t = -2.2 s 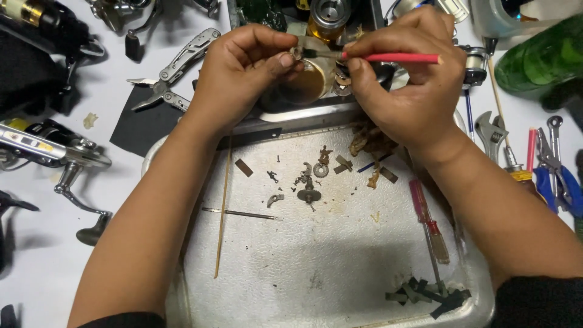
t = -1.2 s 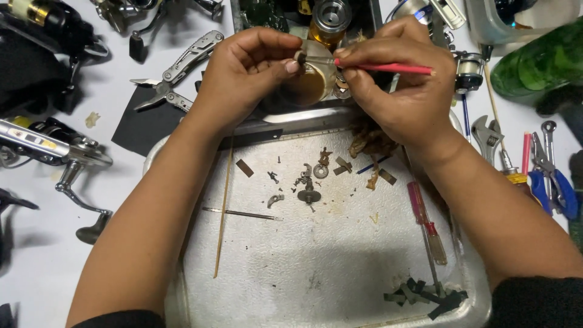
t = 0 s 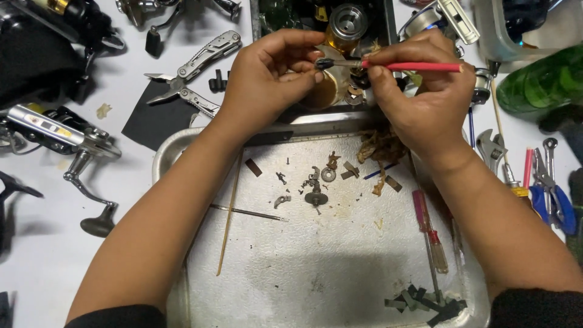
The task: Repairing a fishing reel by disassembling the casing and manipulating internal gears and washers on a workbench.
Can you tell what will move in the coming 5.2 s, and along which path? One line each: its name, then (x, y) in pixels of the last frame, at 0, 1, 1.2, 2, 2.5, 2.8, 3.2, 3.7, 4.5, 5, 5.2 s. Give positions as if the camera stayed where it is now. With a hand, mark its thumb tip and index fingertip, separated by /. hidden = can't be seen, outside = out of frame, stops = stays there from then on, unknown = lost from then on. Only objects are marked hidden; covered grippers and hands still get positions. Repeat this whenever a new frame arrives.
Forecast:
red-handled small brush: (394, 66) (387, 75) (390, 72) (397, 61) (396, 65) (395, 70) (418, 51) (475, 163) (449, 221) (423, 69) (393, 67)
left hand: (321, 77)/(322, 40) (319, 79)/(322, 33) (319, 80)/(322, 31) (325, 78)/(309, 11) (322, 78)/(309, 11) (324, 81)/(314, 10) (323, 81)/(316, 11) (318, 75)/(328, 62) (316, 78)/(326, 61) (312, 70)/(317, 52) (313, 74)/(321, 60)
right hand: (372, 62)/(374, 59) (362, 70)/(363, 66) (365, 70)/(368, 67) (376, 59)/(381, 56) (373, 61)/(378, 56) (371, 64)/(374, 63) (394, 47)/(396, 42) (437, 142)/(430, 140) (424, 195)/(422, 185) (402, 76)/(409, 63) (386, 75)/(396, 61)

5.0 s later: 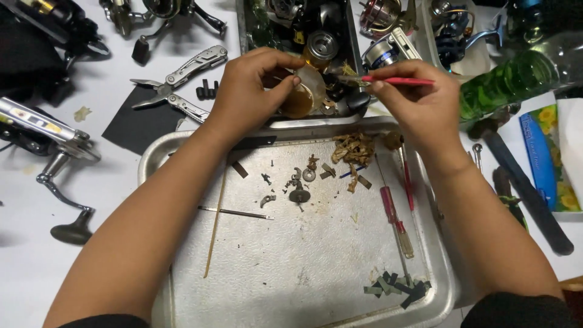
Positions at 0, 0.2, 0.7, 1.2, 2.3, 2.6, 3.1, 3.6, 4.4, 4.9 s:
red-handled small brush: (387, 80) (363, 80) (353, 87) (354, 89) (359, 88) stops
small silver bearing: (295, 75) hidden hidden hidden hidden hidden (319, 83) (326, 84) hidden hidden
stained brown tissue scrap: (354, 147) (354, 147) (354, 147) (354, 147) (358, 146) (362, 144) (379, 113) (339, 75) (337, 92) (333, 90)
left hand: (297, 79)/(301, 65) (298, 83)/(305, 71) (305, 97)/(314, 86) (304, 94)/(314, 84) (306, 85)/(310, 72) (306, 88)/(315, 74) (320, 91)/(323, 74) (325, 97)/(325, 70) (330, 102)/(327, 71) (327, 85)/(335, 58)
right hand: (371, 86)/(375, 76) (357, 86)/(365, 76) (363, 90)/(366, 81) (381, 84)/(383, 78) (381, 147)/(377, 145) (389, 131)/(385, 133) (403, 103)/(401, 105) (332, 95)/(329, 78) (349, 83)/(345, 72) (339, 92)/(338, 80)

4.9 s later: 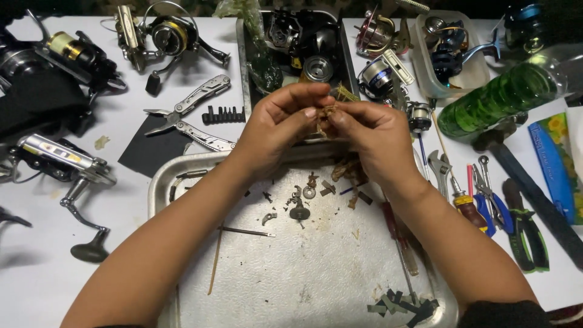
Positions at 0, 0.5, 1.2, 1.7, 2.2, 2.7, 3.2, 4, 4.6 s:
stained brown tissue scrap: (325, 116) (316, 125) (316, 135) (325, 145) (334, 123) (328, 120) (324, 115) (339, 119) (334, 122)
left hand: (318, 112)/(325, 87) (312, 101)/(327, 87) (306, 112)/(320, 62) (277, 110)/(284, 40) (338, 142)/(337, 81) (319, 115)/(333, 107) (316, 109)/(325, 99) (335, 128)/(336, 110) (331, 120)/(331, 109)
right hand: (331, 117)/(330, 105) (326, 119)/(327, 104) (325, 141)/(313, 129) (332, 147)/(321, 139) (341, 138)/(340, 129) (345, 129)/(346, 109) (341, 128)/(339, 108) (346, 123)/(347, 113) (338, 128)/(341, 119)

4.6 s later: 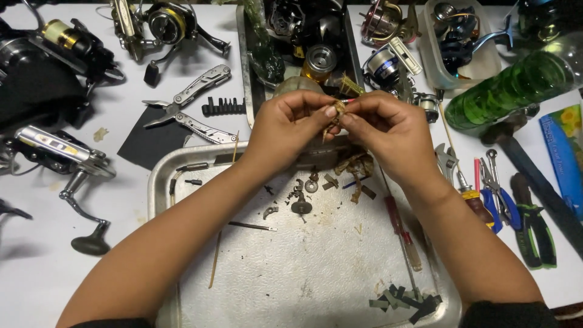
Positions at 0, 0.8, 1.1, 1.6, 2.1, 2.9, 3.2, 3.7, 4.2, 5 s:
small silver bearing: hidden hidden hidden hidden hidden (341, 124) (337, 119) (342, 120) (343, 116) (345, 110)
stained brown tissue scrap: (336, 113) (336, 123) (341, 120) (336, 125) (343, 123) (348, 139) (342, 136) (344, 137) (343, 121) (318, 108)
left hand: (333, 110)/(333, 99) (336, 114)/(338, 102) (337, 120)/(339, 103) (328, 114)/(334, 106) (338, 131)/(339, 111) (335, 132)/(337, 120) (334, 128)/(331, 121) (338, 126)/(342, 113) (340, 127)/(339, 108) (309, 103)/(322, 94)
right hand: (341, 119)/(344, 109) (340, 117)/(339, 116) (343, 116)/(339, 111) (344, 113)/(343, 107) (341, 126)/(344, 127) (345, 118)/(333, 117) (343, 121)/(336, 118) (344, 123)/(337, 122) (348, 117)/(343, 111) (350, 110)/(350, 111)

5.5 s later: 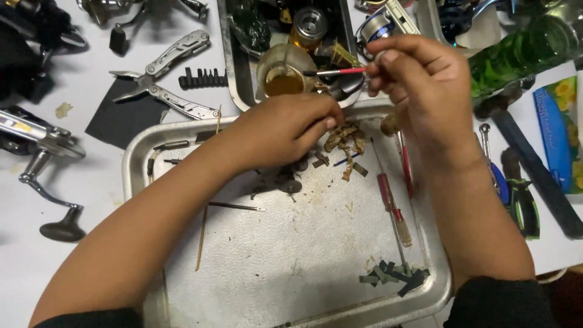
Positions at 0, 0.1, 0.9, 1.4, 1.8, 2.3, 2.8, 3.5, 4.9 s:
small silver bearing: (380, 57) (383, 64) (367, 99) (358, 119) (342, 136) (338, 141) (338, 144) hidden hidden
stained brown tissue scrap: (305, 118) (303, 126) (293, 202) stops
left hand: (330, 125)/(336, 127) (337, 146)/(348, 130) unknown
right hand: (381, 59)/(370, 51) (383, 62)/(376, 53) (384, 110)/(383, 105) (365, 118)/(374, 97) (345, 134)/(357, 95) (344, 141)/(354, 100) (343, 146)/(353, 104) (357, 202)/(349, 199) (342, 15)/(334, 16)

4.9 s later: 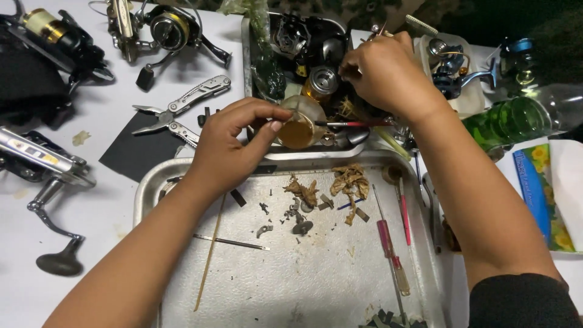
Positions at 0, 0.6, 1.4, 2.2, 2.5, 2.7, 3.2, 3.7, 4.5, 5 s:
stained brown tissue scrap: (302, 190) (302, 190) (350, 188) hidden hidden hidden (358, 215) stops
round toothed metal washer: (307, 207) (307, 207) (307, 207) (307, 207) (307, 206) (308, 203) (338, 178) (335, 172) hidden hidden
left hand: (279, 127)/(289, 116) (283, 130)/(295, 120) (293, 143)/(308, 135) (281, 131)/(297, 118) (284, 137)/(304, 128) (285, 138)/(305, 129) (307, 167)/(328, 155) (324, 194)/(337, 159) (304, 155)/(306, 124) (318, 135)/(320, 116)
right hand: (352, 75)/(344, 75) (344, 142)/(343, 143) (369, 195)/(370, 186) (333, 195)/(335, 185) (309, 205)/(315, 200) (312, 200)/(319, 195) (347, 186)/(338, 183) (339, 180)/(329, 182) (382, 172)/(377, 157) (375, 134)/(371, 131)

